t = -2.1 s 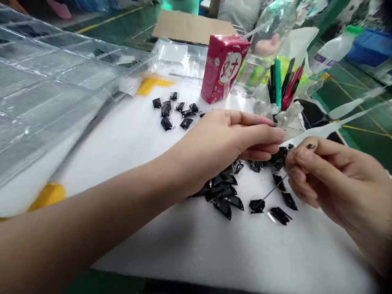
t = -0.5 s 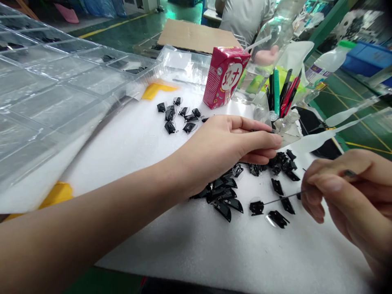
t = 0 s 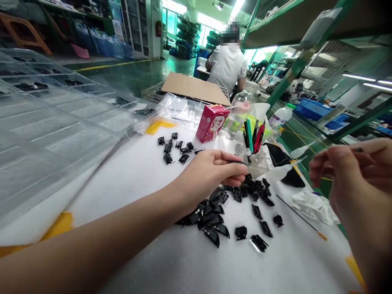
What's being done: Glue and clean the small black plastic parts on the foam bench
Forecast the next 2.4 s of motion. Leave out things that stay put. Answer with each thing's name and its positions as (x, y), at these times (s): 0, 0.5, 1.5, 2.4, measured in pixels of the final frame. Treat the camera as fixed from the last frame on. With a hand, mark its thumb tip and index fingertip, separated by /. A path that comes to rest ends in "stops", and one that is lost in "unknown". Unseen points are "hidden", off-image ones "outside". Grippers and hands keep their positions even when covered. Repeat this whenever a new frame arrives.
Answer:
thin metal pick: (355, 150) (330, 158) hidden hidden
left hand: (257, 176)/(244, 164) (256, 173)/(245, 165) (253, 171)/(245, 165) (249, 170)/(246, 165)
right hand: (321, 148)/(336, 160) (300, 144)/(311, 147) (247, 236)/(232, 217) (255, 225)/(235, 211)

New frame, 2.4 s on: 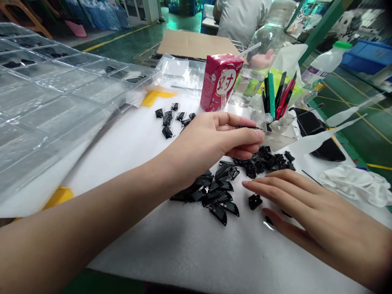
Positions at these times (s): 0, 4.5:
glossy black plastic shell: (250, 128) (316, 188)
left hand: (267, 137)/(262, 130) (310, 196)/(306, 201)
right hand: (268, 203)/(244, 188) (306, 205)/(307, 194)

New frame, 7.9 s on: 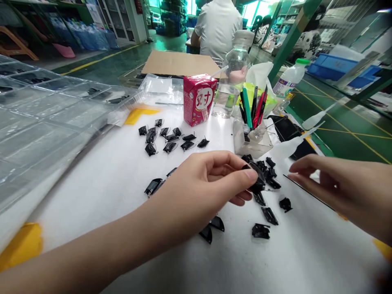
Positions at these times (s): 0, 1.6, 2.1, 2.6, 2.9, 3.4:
glossy black plastic shell: (254, 178) (277, 193) (271, 190) (268, 195) (265, 198) (262, 195)
left hand: (265, 185)/(258, 187) (295, 206)/(281, 194) (286, 203)/(280, 195) (281, 213)/(280, 206) (277, 211)/(281, 208) (264, 210)/(278, 208)
right hand: (293, 175)/(293, 171) (280, 204)/(278, 201) unknown

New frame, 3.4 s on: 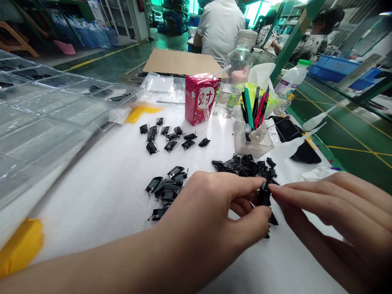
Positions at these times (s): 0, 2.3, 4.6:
glossy black plastic shell: (263, 194) (264, 200) (191, 142)
left hand: (265, 209)/(279, 208) (258, 198)/(269, 202) (185, 150)/(188, 151)
right hand: (279, 221)/(270, 193) (296, 174)/(294, 177) (266, 206)/(249, 196)

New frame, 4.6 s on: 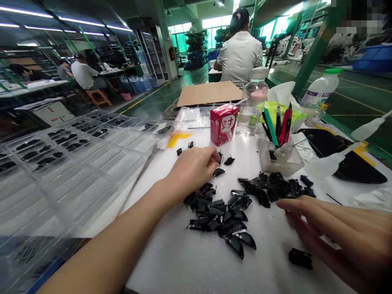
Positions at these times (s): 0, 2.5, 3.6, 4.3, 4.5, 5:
white glue squeeze bottle: (325, 166) (355, 157) (364, 164) (345, 184) (346, 183) (356, 180)
glossy black plastic shell: (219, 160) (220, 171) stops
glossy black plastic shell: hidden (308, 245) (283, 227) (283, 222) (283, 222) (288, 242)
left hand: (214, 167)/(217, 168) (328, 278)/(316, 252) (283, 253)/(283, 278) (298, 277)/outside (281, 255)/(287, 264) (282, 253)/(284, 249)
right hand: (300, 225)/(280, 214) (349, 147)/(364, 142) (329, 164)/(342, 160) (312, 172)/(313, 190) (313, 170)/(314, 188) (324, 168)/(324, 186)

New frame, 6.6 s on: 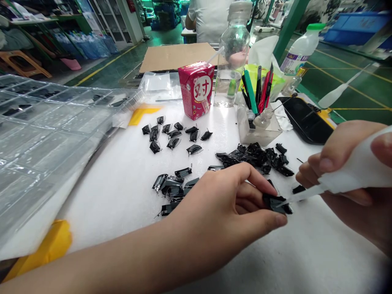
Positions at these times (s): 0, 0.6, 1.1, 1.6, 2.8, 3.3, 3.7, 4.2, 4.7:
white glue squeeze bottle: (361, 165) (362, 162) (363, 163) (364, 163) hidden hidden hidden (305, 119) (298, 114)
glossy black plastic shell: (277, 204) (279, 205) (278, 206) (279, 204) (276, 202) (276, 202) (274, 196) (257, 173) (251, 163)
left hand: (291, 222)/(274, 201) (293, 223)/(275, 202) (295, 231)/(275, 205) (299, 229)/(275, 202) (307, 230)/(274, 199) (305, 231)/(272, 198) (301, 225)/(268, 193) (292, 199)/(256, 169) (291, 190)/(252, 161)

